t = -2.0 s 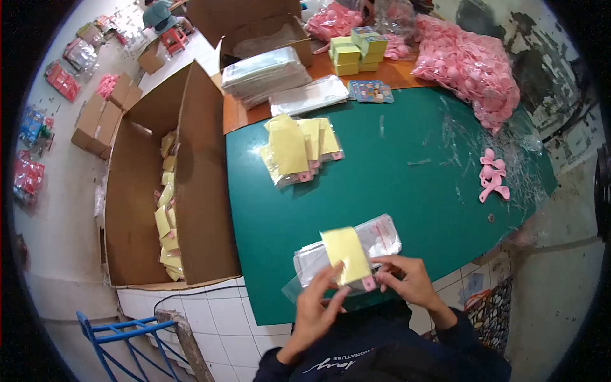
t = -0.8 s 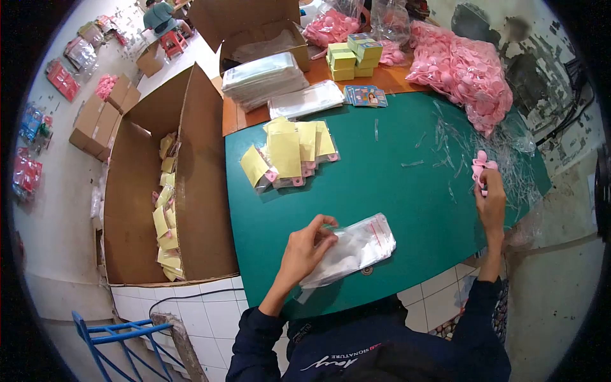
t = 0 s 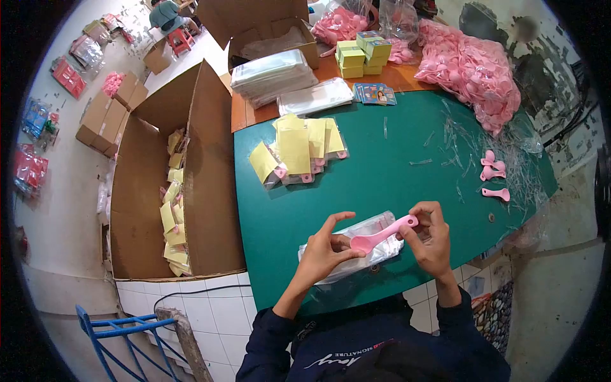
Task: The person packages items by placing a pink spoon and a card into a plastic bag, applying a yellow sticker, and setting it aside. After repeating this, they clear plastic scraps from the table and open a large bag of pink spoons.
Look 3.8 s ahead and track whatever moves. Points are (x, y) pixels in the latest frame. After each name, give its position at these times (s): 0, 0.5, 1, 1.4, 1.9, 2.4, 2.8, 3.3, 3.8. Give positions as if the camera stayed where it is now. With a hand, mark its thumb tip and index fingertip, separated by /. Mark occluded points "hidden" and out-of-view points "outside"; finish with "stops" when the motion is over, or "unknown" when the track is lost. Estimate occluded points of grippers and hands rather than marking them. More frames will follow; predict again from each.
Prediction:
pink spoon: (382, 235) (383, 237) (340, 218) (321, 218) (321, 234) (332, 232) (348, 239) (366, 254) (370, 260)
clear plastic bag: (353, 244) (357, 245) (347, 202) (328, 207) (334, 209) (340, 219) (357, 227) (374, 240) (374, 243)
picture card with yellow back: (378, 94) (378, 94) (378, 94) (375, 94) (378, 93) (376, 184) (401, 193) (390, 238) (382, 236)
left hand: (365, 254)/(352, 217) (362, 234)/(364, 225) (329, 184)/(348, 184) (316, 191)/(336, 196) (321, 189)/(342, 194) (337, 195)/(349, 200) (353, 207)/(363, 209) (376, 225)/(382, 214) (378, 233)/(361, 180)
right hand: (402, 227)/(412, 211) (397, 224)/(409, 205) (380, 127)/(365, 131) (382, 90)/(384, 82) (389, 93)/(390, 83) (396, 177)/(379, 154) (424, 189)/(406, 159) (400, 239)/(384, 219) (392, 236)/(389, 228)

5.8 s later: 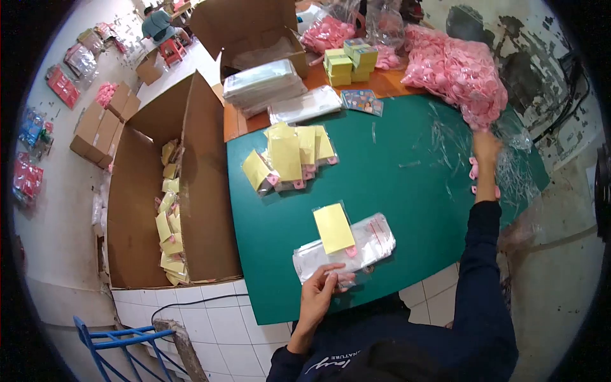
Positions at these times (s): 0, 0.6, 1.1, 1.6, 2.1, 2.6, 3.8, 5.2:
pink spoon: (349, 249) (360, 266) (369, 283) (368, 284) (334, 223) (285, 192) stops
clear plastic bag: (337, 241) (347, 256) (351, 263) (350, 266) (313, 204) (269, 176) stops
picture card with yellow back: (334, 228) (343, 245) (349, 260) (348, 263) (310, 201) (267, 174) stops
pink spoon: (487, 191) (487, 191) (487, 191) (487, 191) (487, 191) (480, 187) (486, 185) (372, 228)
clear plastic bag: hidden hidden hidden hidden (351, 244) (360, 239) (354, 249) (356, 230)
left hand: (335, 274)/(341, 264) (345, 289)/(347, 282) (351, 291)/(347, 289) (347, 289)/(339, 291) (312, 235)/(304, 209) (355, 241)/(352, 227) (355, 274)/(356, 265) (349, 226)/(361, 226)
right hand: (463, 133)/(466, 129) (368, 276)/(369, 269) (372, 276)/(375, 274) (370, 278)/(372, 271) (388, 196)/(386, 186) (482, 189)/(479, 177) (484, 188)/(486, 180) (380, 218)/(390, 198)

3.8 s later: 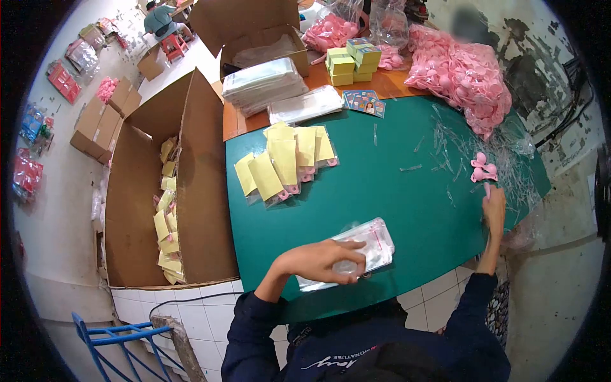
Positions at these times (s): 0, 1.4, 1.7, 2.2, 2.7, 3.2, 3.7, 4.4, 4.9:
pink spoon: (488, 191) (370, 234) (335, 222) (316, 229) (338, 254) (347, 269) (360, 263) (343, 247) (341, 254)
clear plastic bag: (351, 256) (354, 238) (336, 213) (321, 215) (350, 240) (350, 251) (351, 251) (330, 237) (329, 242)
picture card with yellow back: (364, 102) (364, 102) (364, 102) (364, 111) (364, 233) (355, 248) (352, 249) (326, 225) (326, 231)
left hand: (352, 281)/(354, 272) (347, 233)/(360, 233) (325, 202)/(344, 204) (312, 205)/(328, 204) (343, 231)/(346, 216) (337, 270)/(336, 224) (331, 260)/(323, 223) (321, 282)/(307, 256) (324, 272)/(309, 247)
right hand: (485, 194)/(488, 185) (379, 226)/(390, 206) (371, 119)/(368, 120) (373, 115)/(372, 107) (369, 236)/(363, 218) (377, 241)/(380, 235) (379, 245)/(382, 241) (338, 289)/(335, 277) (349, 300)/(349, 290)

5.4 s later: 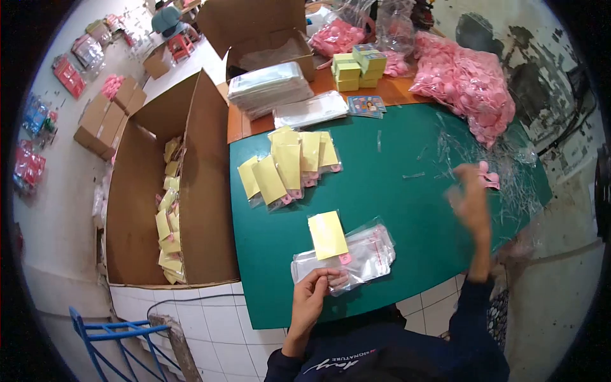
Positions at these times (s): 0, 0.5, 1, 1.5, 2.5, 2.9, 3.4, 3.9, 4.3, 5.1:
pink spoon: (344, 257) (356, 276) (355, 294) (356, 295) (325, 237) (313, 214) stops
clear plastic bag: (331, 247) (342, 267) (340, 274) (340, 277) (291, 204) stops
picture card with yellow back: (327, 235) (337, 257) (338, 270) (337, 273) (288, 201) stops
pink spoon: (484, 184) (484, 184) (484, 184) (484, 184) (472, 174) (405, 230) (397, 231) (376, 214) (417, 217) (388, 222)
clear plastic bag: hidden hidden hidden hidden (362, 264) (362, 264) (362, 264) (362, 264) (365, 248) (354, 249)
left hand: (324, 275)/(336, 272) (335, 298)/(330, 290) (335, 303)/(330, 302) (335, 303)/(329, 285) (327, 239)/(327, 216) (396, 240)/(395, 228) (363, 254)/(376, 245) (345, 242)/(352, 232) (375, 244)/(377, 226) (360, 238)/(355, 223)
right hand: (453, 200)/(459, 180) (358, 289)/(359, 279) (359, 290)/(363, 286) (360, 290)/(359, 276) (473, 183)/(474, 174) (415, 232)/(415, 224) (478, 157)/(479, 147) (478, 148)/(480, 131) (431, 204)/(427, 194) (407, 217)/(414, 198)

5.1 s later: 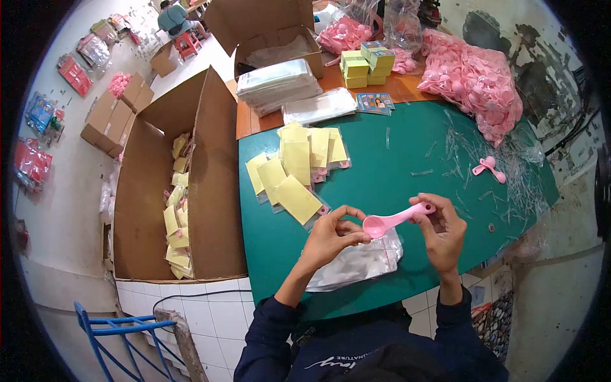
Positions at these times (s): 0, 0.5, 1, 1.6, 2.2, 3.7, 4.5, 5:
pink spoon: (396, 219) (383, 220) (382, 219) (346, 226) (324, 220) (371, 242) (360, 258) (360, 265)
clear plastic bag: (363, 244) (358, 239) (358, 234) (344, 214) (320, 209) (373, 236) (349, 245) (347, 250)
picture card with yellow back: (374, 102) (374, 102) (374, 102) (374, 102) (376, 103) (373, 231) (346, 233) (344, 240)
left hand: (368, 235)/(363, 219) (366, 227)/(365, 205) (362, 226)/(364, 219) (347, 194)/(364, 198) (312, 191)/(335, 191) (342, 252)/(329, 218) (344, 287)/(332, 260) (344, 280)/(327, 255)
right hand: (415, 214)/(422, 195) (402, 210)/(417, 195) (398, 210)/(411, 194) (375, 181)/(369, 178) (384, 100)/(393, 93) (389, 232)/(391, 224) (356, 300)/(358, 292) (355, 306)/(357, 298)

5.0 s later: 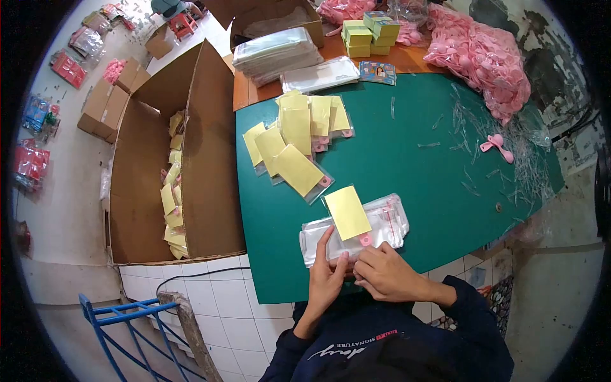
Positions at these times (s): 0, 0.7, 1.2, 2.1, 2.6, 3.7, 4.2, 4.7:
pink spoon: (365, 240) (357, 243) (362, 248) (369, 266) (370, 267) (343, 169) stops
clear plastic bag: (350, 223) (347, 227) (353, 237) (354, 241) (354, 244) (320, 158) stops
picture card with yellow back: (347, 213) (347, 214) (349, 221) (351, 237) (353, 239) (317, 155) stops
pink spoon: (503, 151) (503, 151) (503, 151) (503, 151) (503, 151) (447, 160) (419, 206) (414, 202)
left hand: (347, 257)/(329, 229) (342, 257)/(334, 233) (342, 267)/(350, 257) (348, 275)/(345, 273) (347, 278)/(342, 260) (369, 219)/(367, 207) (370, 216)/(366, 206) (365, 212)/(367, 203)
right hand: (359, 284)/(362, 276) (520, 152)/(526, 146) (374, 262)/(368, 248) (374, 261)/(379, 259) (382, 258)/(381, 248) (474, 162)/(473, 152) (443, 198)/(440, 186) (440, 195)/(437, 185)

